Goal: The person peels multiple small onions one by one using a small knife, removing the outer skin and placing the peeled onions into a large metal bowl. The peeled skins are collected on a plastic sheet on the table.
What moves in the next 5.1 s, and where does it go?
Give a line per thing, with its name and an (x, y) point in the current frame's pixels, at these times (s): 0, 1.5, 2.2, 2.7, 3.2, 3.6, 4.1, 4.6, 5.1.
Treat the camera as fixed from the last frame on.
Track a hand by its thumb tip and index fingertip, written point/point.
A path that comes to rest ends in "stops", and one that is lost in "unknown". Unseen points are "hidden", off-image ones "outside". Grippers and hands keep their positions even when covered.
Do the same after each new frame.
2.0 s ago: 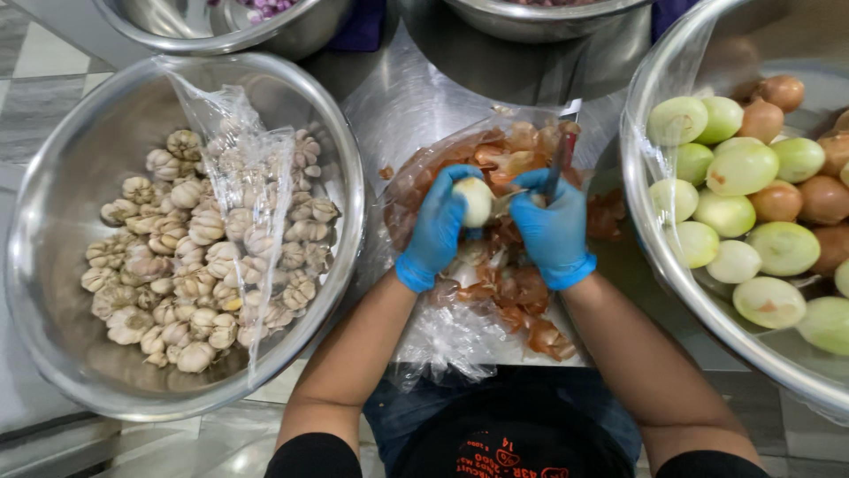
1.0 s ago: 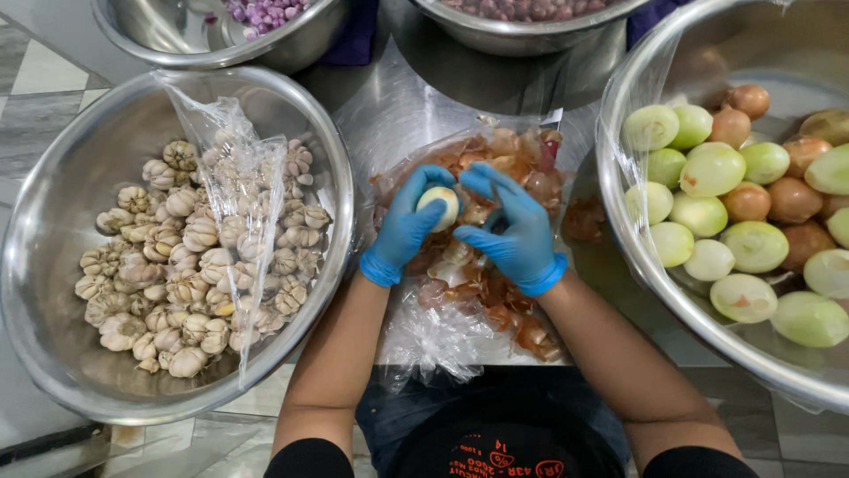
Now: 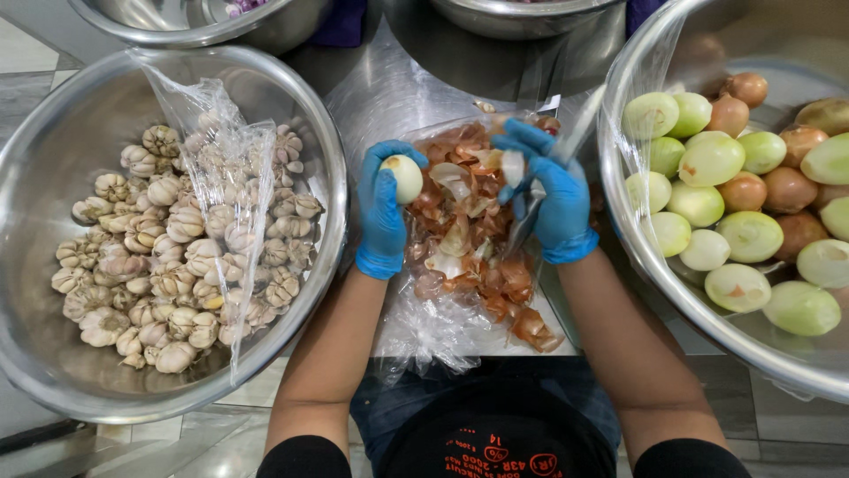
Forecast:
small knife: (568, 146) (378, 197) (389, 213) (403, 201) (432, 192) (451, 185) (475, 216) (490, 221) (503, 174)
small brown-skinned onion: hidden hidden hidden (770, 219) (393, 169) (436, 174) (462, 209) (475, 222) (476, 206)
left hand: (386, 170)/(407, 154) (760, 275)/(776, 265) (719, 299)/(710, 281) (764, 250)/(750, 234) (427, 187)/(409, 134) (457, 185)/(446, 143) (480, 219)/(471, 187) (492, 232)/(482, 206) (503, 227)/(470, 179)
right hand: (537, 162)/(518, 128) (417, 203)/(404, 176) (409, 216)/(395, 191) (421, 207)/(408, 184) (502, 163)/(472, 142) (470, 199)/(465, 149) (488, 223)/(484, 186) (493, 228)/(494, 197) (510, 195)/(500, 189)

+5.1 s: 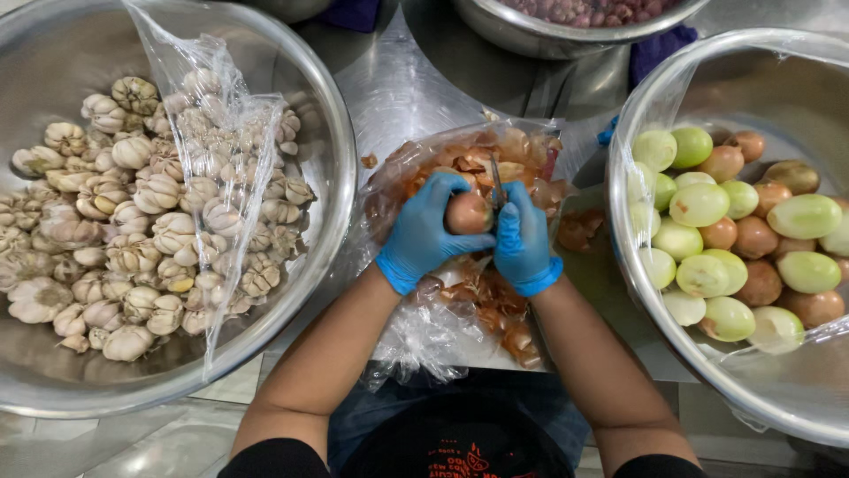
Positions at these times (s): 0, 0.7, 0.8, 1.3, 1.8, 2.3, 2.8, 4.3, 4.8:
small knife: (497, 186) (556, 160) (539, 168) (451, 207) (464, 234) (477, 210) (482, 210) (458, 193) (480, 187)
small brown-skinned onion: (468, 214) (438, 188) (435, 188) (446, 198) (450, 223) (459, 225) (460, 228) (445, 190) (437, 175)
left hand: (492, 238)/(465, 186) (434, 189)/(444, 160) (432, 182)/(439, 160) (435, 190)/(452, 179) (457, 214)/(458, 204) (477, 221)/(470, 205) (462, 206)/(468, 211) (475, 206)/(458, 159) (455, 192)/(432, 150)
right hand: (504, 207)/(491, 200) (555, 178)/(518, 177) (531, 191)/(515, 162) (461, 225)/(468, 174) (471, 246)/(472, 199) (479, 227)/(479, 212) (493, 212)/(489, 205) (471, 216)/(469, 176) (491, 201)/(503, 153)

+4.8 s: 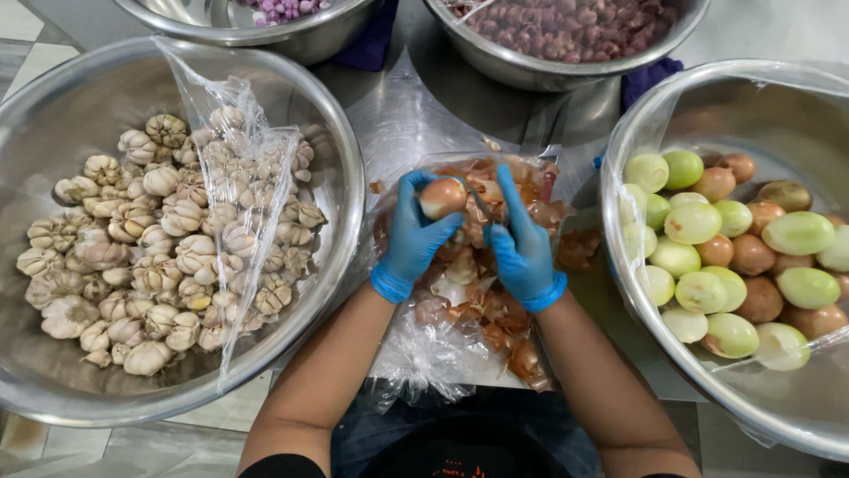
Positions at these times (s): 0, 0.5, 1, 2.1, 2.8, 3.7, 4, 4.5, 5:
small knife: (483, 210) (485, 204) (453, 219) (472, 223) (460, 216) (476, 211) (456, 219) (453, 215) (460, 214)
left hand: (459, 216)/(437, 176) (462, 232)/(449, 184) (464, 228)/(459, 195) (446, 210)/(457, 180) (457, 231)/(454, 192) (456, 221)/(453, 189) (459, 228)/(455, 189) (453, 228)/(454, 192) (446, 217)/(454, 179)
right hand: (494, 223)/(504, 178) (494, 227)/(498, 181) (471, 239)/(468, 197) (483, 235)/(489, 184) (471, 238)/(470, 196) (483, 227)/(480, 189) (476, 244)/(473, 198) (471, 236)/(470, 201) (500, 217)/(517, 167)

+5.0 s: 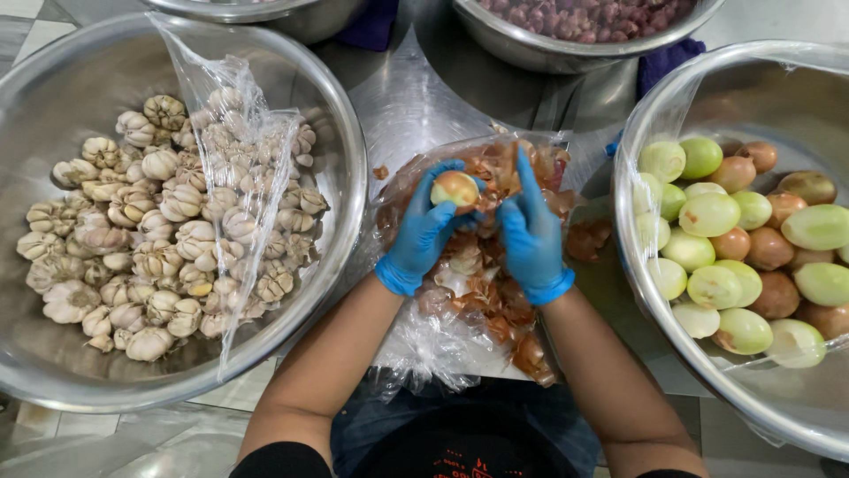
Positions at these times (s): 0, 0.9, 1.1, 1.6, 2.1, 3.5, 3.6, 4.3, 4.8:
small knife: (465, 201) (478, 200) (459, 207) (489, 197) (464, 215) (458, 203) (458, 200) (460, 196) (524, 161)
small brown-skinned onion: (454, 191) (453, 193) (454, 196) (459, 208) (456, 201) (448, 198) (447, 197) (447, 197) (457, 195)
left hand: (451, 204)/(460, 166) (462, 209)/(462, 174) (461, 217)/(460, 175) (467, 220)/(462, 182) (469, 211)/(468, 179) (460, 214)/(452, 176) (461, 212)/(452, 177) (462, 210)/(452, 175) (455, 203)/(467, 171)
right hand: (506, 205)/(525, 153) (485, 220)/(481, 179) (477, 231)/(479, 180) (493, 212)/(496, 177) (483, 232)/(482, 178) (473, 228)/(473, 183) (473, 226)/(472, 183) (476, 223)/(475, 186) (523, 191)/(528, 154)

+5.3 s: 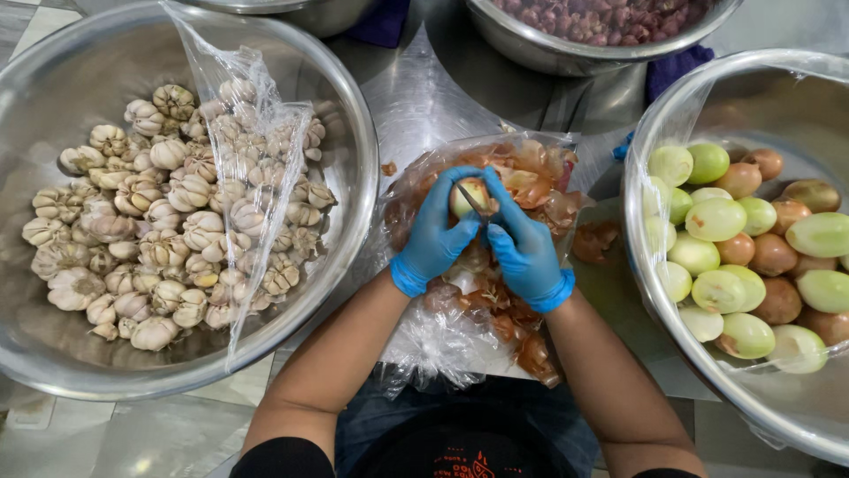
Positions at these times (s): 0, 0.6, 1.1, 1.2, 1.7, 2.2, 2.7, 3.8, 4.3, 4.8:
small knife: (474, 204) (495, 188) (487, 210) (463, 213) (482, 201) (474, 203) (479, 193) (491, 191) (524, 202) (473, 193)
small brown-skinned onion: (470, 199) (464, 200) (456, 189) (459, 190) (459, 195) (457, 188) (460, 190) (464, 199) (460, 189) (461, 191)
left hand: (476, 212)/(474, 177) (469, 214)/(474, 180) (460, 203)/(465, 168) (460, 211)/(467, 169) (470, 208)/(468, 174) (469, 199)/(458, 168) (474, 202)/(465, 168) (485, 210)/(466, 178) (463, 191)/(465, 153) (473, 204)/(468, 157)
right hand: (490, 225)/(492, 177) (503, 209)/(496, 184) (497, 221)/(515, 166) (484, 232)/(497, 174) (490, 216)/(491, 178) (490, 228)/(492, 177) (492, 218)/(492, 182) (500, 211)/(494, 183) (517, 206)/(540, 155) (492, 216)/(492, 172)

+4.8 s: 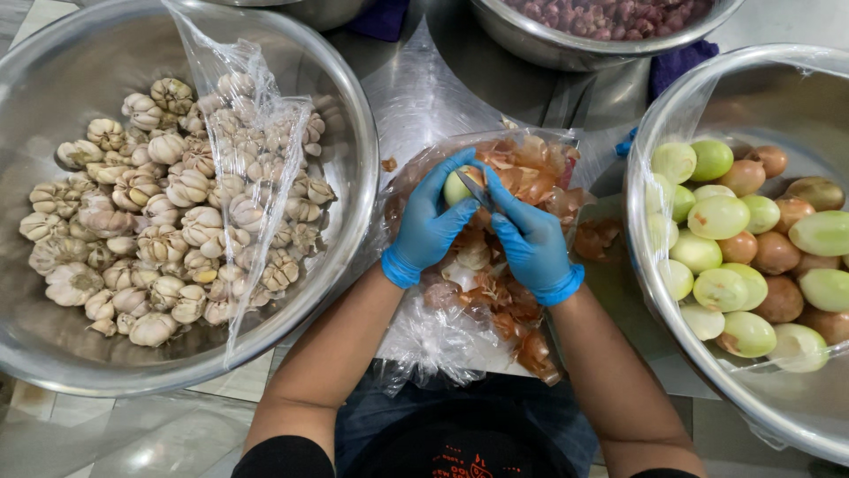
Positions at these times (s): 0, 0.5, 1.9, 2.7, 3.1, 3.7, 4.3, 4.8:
small knife: (474, 190) hidden (471, 195) (485, 202) (477, 186) (470, 199) (481, 187) (511, 167)
right hand: (492, 213)/(493, 169) (513, 204)/(511, 173) (488, 219)/(499, 168) (496, 218)/(514, 160) (492, 211)/(494, 170) (492, 221)/(503, 165) (492, 214)/(490, 178) (515, 202)/(517, 164)

